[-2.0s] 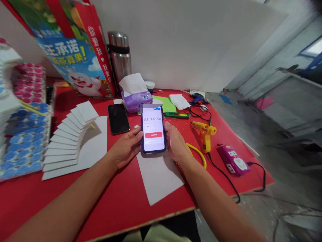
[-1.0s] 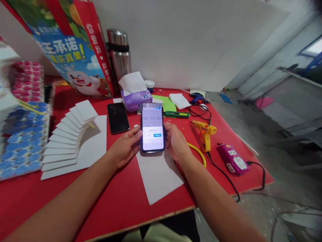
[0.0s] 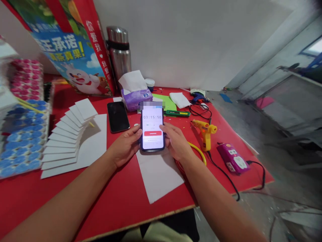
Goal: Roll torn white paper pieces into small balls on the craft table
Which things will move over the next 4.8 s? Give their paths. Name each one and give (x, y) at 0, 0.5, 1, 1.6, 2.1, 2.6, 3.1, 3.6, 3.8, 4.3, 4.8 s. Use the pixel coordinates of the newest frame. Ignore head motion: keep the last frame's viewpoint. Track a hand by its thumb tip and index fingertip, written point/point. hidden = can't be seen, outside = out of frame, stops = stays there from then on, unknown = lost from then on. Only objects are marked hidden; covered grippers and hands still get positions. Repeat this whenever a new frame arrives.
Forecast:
smartphone with lit white screen: (152, 128) (153, 128) (153, 128) (154, 129) (154, 131) (155, 131) (154, 132) (155, 134) stops
left hand: (145, 129)/(149, 123) (145, 129)/(149, 123) (146, 129)/(149, 123) (147, 131)/(151, 124) (147, 131)/(151, 124) (147, 132)/(151, 125) (147, 134)/(149, 124) (148, 135)/(151, 125) stops
right hand: (158, 125)/(155, 125) (162, 123)/(157, 126) (163, 123)/(156, 126) (165, 122)/(159, 123) (167, 122)/(162, 125) (167, 122)/(163, 126) (165, 123)/(163, 127) (162, 126)/(163, 128) (161, 124)/(161, 128) (164, 120)/(161, 126) (163, 124)/(163, 128)

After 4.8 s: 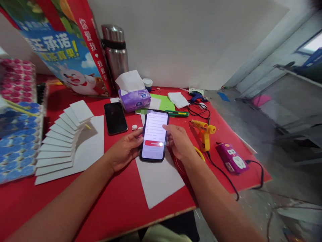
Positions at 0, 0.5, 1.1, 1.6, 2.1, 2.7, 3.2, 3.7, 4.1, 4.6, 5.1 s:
right hand: (162, 125)/(161, 129) (160, 125)/(160, 130) (164, 120)/(160, 125) (166, 120)/(159, 125) (165, 122)/(161, 127) (161, 124)/(161, 130) (161, 126)/(166, 132) (166, 120)/(160, 126) (159, 129)/(160, 129) (164, 120)/(160, 126) (165, 121)/(161, 128)

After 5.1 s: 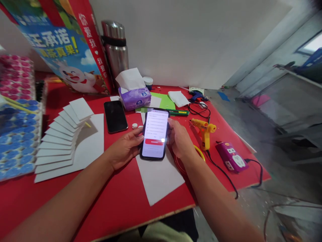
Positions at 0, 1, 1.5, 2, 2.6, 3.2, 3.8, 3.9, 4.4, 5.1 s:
right hand: (166, 120)/(162, 126) (167, 123)/(162, 127) (160, 132)/(158, 127) (159, 126)/(157, 126) (161, 122)/(160, 129) (160, 127)/(159, 127) (163, 133)/(159, 128) (162, 134)/(157, 128) (158, 132)/(157, 126) (161, 130)/(160, 126)

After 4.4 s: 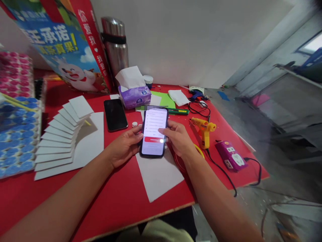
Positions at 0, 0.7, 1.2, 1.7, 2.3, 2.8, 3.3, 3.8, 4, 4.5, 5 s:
smartphone with lit white screen: (154, 132) (152, 130) (152, 130) (152, 131) (152, 131) (152, 131) (152, 131) (151, 128) (151, 127) (151, 124) (167, 94)
left hand: (147, 134)/(150, 124) (145, 132)/(148, 122) (145, 132)/(149, 122) (145, 133)/(148, 124) (146, 132)/(149, 124) (146, 132)/(149, 124) (145, 133)/(148, 124) (145, 131)/(148, 122) (145, 130)/(147, 121) (147, 130)/(147, 121) (143, 126)/(148, 123)
right hand: (158, 130)/(157, 124) (161, 129)/(160, 125) (158, 132)/(155, 122) (161, 125)/(167, 129) (162, 125)/(170, 131) (162, 124)/(170, 131) (162, 124)/(170, 132) (156, 123)/(156, 116) (143, 140)/(162, 115) (145, 141)/(165, 113) (160, 106)/(177, 93)

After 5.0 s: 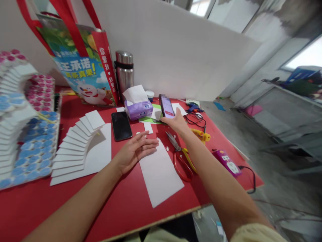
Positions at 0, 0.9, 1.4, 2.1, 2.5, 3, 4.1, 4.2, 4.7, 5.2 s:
smartphone with lit white screen: (167, 108) (163, 109) (160, 110) (161, 114) stops
white tissue sheet: (158, 170) (158, 170) (158, 170) (156, 172) (149, 173) (149, 172) (150, 170) (150, 170) (152, 174) (151, 164)
left hand: (147, 136)/(150, 133) (148, 136)/(155, 135) (149, 137)/(155, 136) (130, 129)/(133, 122) (139, 137)/(140, 139) (136, 139)/(138, 137) (132, 138)/(130, 134) (135, 138)/(135, 135) (141, 140)/(142, 134) (143, 138)/(143, 141)
right hand: (161, 118)/(176, 106) (159, 119)/(170, 109) (156, 118)/(167, 108) (165, 174)/(165, 171) (154, 167)/(158, 168) (155, 140)/(154, 140) (160, 132)/(152, 127) (164, 130)/(157, 128) (153, 148)/(151, 148) (147, 143)/(146, 136)

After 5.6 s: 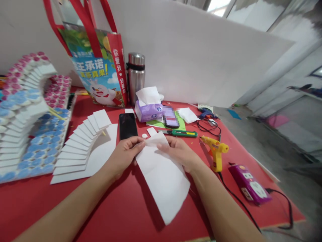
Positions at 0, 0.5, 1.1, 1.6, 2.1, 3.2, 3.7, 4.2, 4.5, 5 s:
white tissue sheet: (162, 174) (163, 162) (164, 162) (164, 162) (160, 164) (173, 167) (169, 173) (171, 171) (178, 167) (173, 173)
left hand: (149, 142)/(147, 146) (145, 142)/(146, 144) (137, 137)/(133, 131) (154, 145)/(151, 147) (148, 142)/(146, 148) (155, 149)/(153, 149) (154, 148)/(150, 154) (153, 148)/(148, 154) (149, 141)/(150, 146) (156, 149)/(155, 145)
right hand: (155, 149)/(153, 144) (164, 155)/(155, 145) (164, 155)/(157, 149) (164, 155)/(154, 148) (154, 167)/(152, 157) (153, 155)/(151, 151) (157, 140)/(156, 150) (161, 137)/(162, 146) (162, 137)/(164, 148) (159, 140)/(158, 149)

